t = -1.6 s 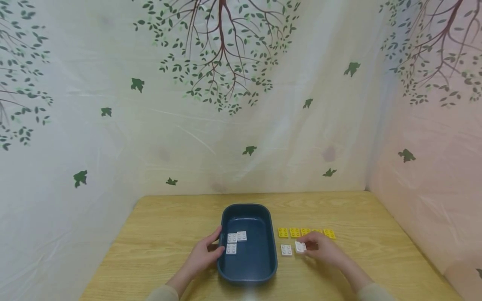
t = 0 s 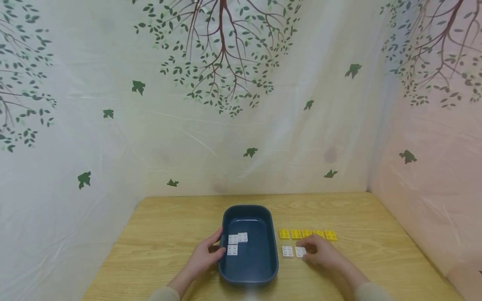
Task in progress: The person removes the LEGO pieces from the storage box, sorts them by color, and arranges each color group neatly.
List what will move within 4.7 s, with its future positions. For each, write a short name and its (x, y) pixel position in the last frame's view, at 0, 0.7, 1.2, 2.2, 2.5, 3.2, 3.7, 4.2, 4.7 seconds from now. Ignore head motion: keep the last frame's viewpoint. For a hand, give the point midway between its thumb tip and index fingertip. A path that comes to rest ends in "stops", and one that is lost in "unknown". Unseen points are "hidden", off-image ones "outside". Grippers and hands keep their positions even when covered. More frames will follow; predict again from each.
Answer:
right hand: (301, 252) (283, 237) (255, 233) (241, 232) (241, 234) (243, 238) (243, 242) stops

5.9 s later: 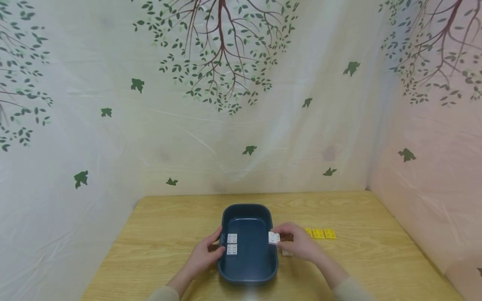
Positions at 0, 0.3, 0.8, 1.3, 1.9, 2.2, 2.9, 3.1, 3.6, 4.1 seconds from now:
white square LEGO brick: (274, 238) (291, 237) (306, 241) (313, 247) stops
right hand: (274, 238) (291, 238) (307, 243) (314, 249) (314, 250) (313, 250) (313, 251) (313, 251) (312, 249) (312, 247)

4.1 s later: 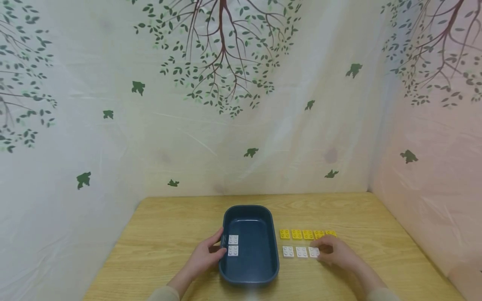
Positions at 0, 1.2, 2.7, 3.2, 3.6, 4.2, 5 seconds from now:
white square LEGO brick: (233, 251) (233, 251) (233, 251) (232, 254) (233, 255) (234, 251) (259, 242)
right hand: (314, 252) (248, 241) (233, 255) (233, 256) (233, 256) (234, 252) (260, 242)

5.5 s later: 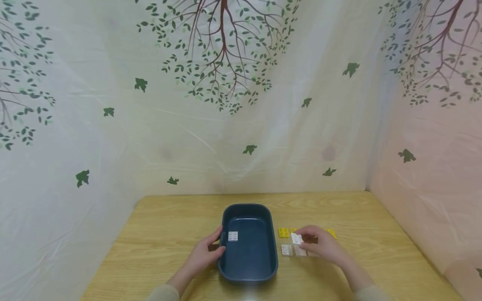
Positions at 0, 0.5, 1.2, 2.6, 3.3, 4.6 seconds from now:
white square LEGO brick: (297, 239) (320, 239) (327, 244) stops
right hand: (297, 239) (319, 240) (327, 245) (318, 234) (257, 223) (236, 231)

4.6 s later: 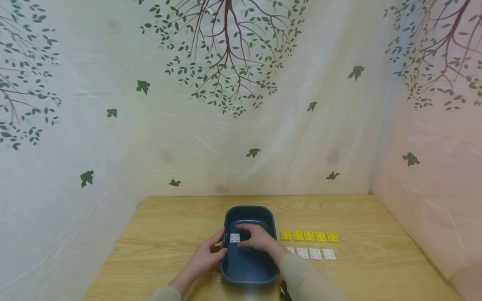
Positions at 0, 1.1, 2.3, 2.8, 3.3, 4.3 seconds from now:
white square LEGO brick: (235, 238) (236, 244) (246, 230) (279, 235) (318, 238) (342, 252)
right hand: (237, 235) (237, 244) (246, 230) (278, 235) (317, 238) (342, 253)

